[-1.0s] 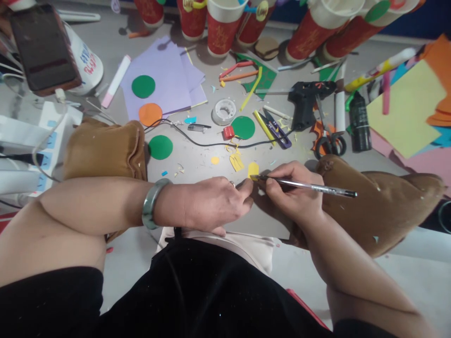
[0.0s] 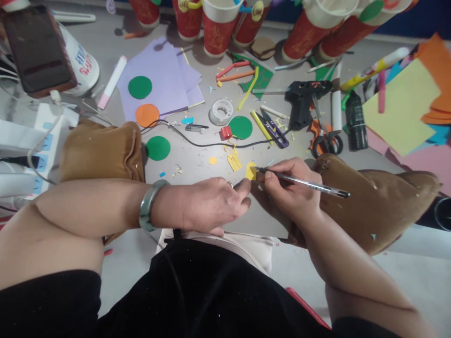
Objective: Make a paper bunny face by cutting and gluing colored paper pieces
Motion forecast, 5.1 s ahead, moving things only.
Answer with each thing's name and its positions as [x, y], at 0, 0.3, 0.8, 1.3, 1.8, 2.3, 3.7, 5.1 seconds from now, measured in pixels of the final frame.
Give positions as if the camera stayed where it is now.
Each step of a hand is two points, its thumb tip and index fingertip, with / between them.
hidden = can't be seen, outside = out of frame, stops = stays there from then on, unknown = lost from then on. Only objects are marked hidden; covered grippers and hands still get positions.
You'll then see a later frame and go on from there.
clear ballpoint pen: [300, 182] [301, 181] [301, 180] [302, 180] [303, 182] [305, 183] [314, 186] [298, 187]
right hand: [264, 172]/[269, 174] [264, 171]/[268, 173] [265, 171]/[270, 173] [266, 171]/[270, 172] [266, 172]/[271, 173] [267, 172]/[273, 175] [272, 175]/[277, 179] [264, 173]/[267, 175]

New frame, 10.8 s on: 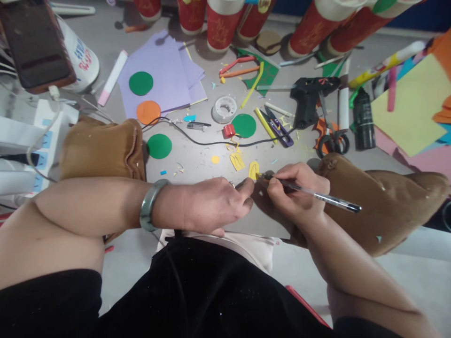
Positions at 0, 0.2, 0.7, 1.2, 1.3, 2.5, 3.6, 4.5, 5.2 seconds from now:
clear ballpoint pen: [309, 192] [310, 192] [310, 194] [311, 195] [312, 195] [329, 158] [319, 156] [322, 175] [307, 177]
left hand: [223, 229]/[242, 200] [224, 230]/[243, 200] [223, 229]/[244, 199] [223, 229]/[243, 199] [222, 229]/[243, 200] [236, 192]/[232, 182] [235, 156]/[232, 157] [229, 202]/[242, 187] [231, 210]/[248, 196]
right hand: [269, 179]/[273, 181] [270, 179]/[275, 182] [273, 181]/[276, 184] [270, 182]/[275, 185] [270, 183]/[275, 186] [289, 150]/[297, 156] [282, 150]/[291, 154] [283, 160]/[286, 164] [271, 163]/[275, 164]

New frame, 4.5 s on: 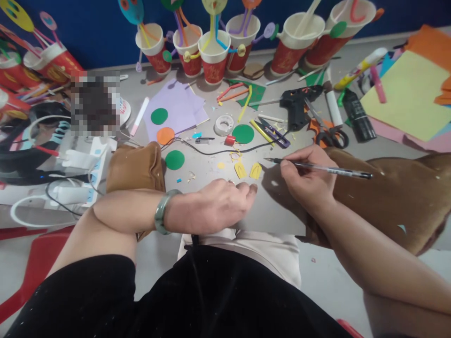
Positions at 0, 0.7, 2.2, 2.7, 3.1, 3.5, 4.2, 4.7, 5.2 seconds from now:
clear ballpoint pen: [319, 168] [306, 172] [305, 175] [302, 175] [303, 176] [303, 176] [306, 178] [308, 179] [305, 176]
left hand: [238, 202]/[249, 189] [241, 210]/[256, 197] [241, 198]/[246, 198] [239, 199]/[247, 198] [241, 207]/[247, 198] [242, 208]/[249, 196] [241, 209]/[251, 195] [239, 207]/[253, 194] [240, 210]/[249, 196]
right hand: [281, 160]/[284, 163] [271, 164]/[275, 165] [269, 170]/[274, 172] [268, 170]/[271, 172] [268, 171]/[272, 172] [269, 172]/[272, 173] [267, 175]/[273, 176] [270, 177]/[273, 181] [270, 171]/[273, 172]

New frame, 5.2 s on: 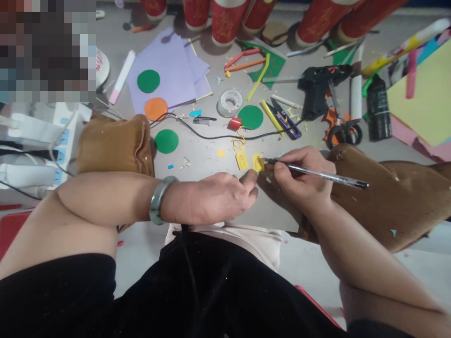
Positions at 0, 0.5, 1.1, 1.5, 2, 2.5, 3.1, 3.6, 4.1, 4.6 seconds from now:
clear ballpoint pen: [314, 173] [313, 172] [317, 173] [319, 175] [323, 176] [336, 174] [317, 183] [299, 178] [295, 177] [293, 179]
left hand: [236, 203]/[247, 188] [237, 203]/[248, 189] [235, 202]/[249, 188] [234, 203]/[248, 189] [234, 200]/[250, 186] [227, 196]/[245, 188] stops
right hand: [275, 163]/[278, 165] [275, 164]/[277, 166] [274, 166]/[279, 169] [276, 168]/[282, 170] [280, 171]/[284, 175] [287, 162]/[291, 163] [270, 169]/[273, 167] [261, 167]/[265, 165] stops

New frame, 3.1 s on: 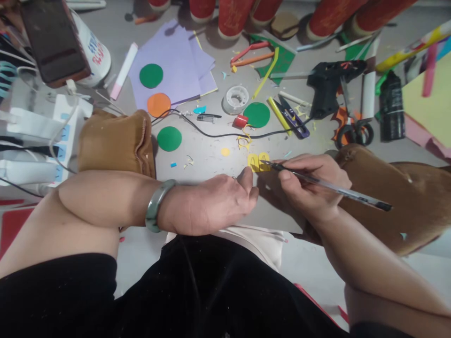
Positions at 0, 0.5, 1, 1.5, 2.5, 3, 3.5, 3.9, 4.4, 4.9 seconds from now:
clear ballpoint pen: [326, 184] [306, 179] [301, 178] [300, 180] [300, 180] [300, 179] [300, 179] [301, 179] [302, 181] [306, 183]
left hand: [234, 196]/[252, 185] [234, 195]/[246, 188] [233, 197]/[246, 188] [234, 194]/[251, 184] [231, 194]/[246, 187] stops
right hand: [276, 168]/[279, 166] [267, 167]/[270, 165] [265, 167]/[269, 165] [264, 168]/[268, 167] [263, 168]/[269, 167] [263, 168]/[268, 166] [264, 167]/[269, 165] [263, 167]/[268, 165] [265, 169]/[268, 167] [262, 172]/[267, 171]

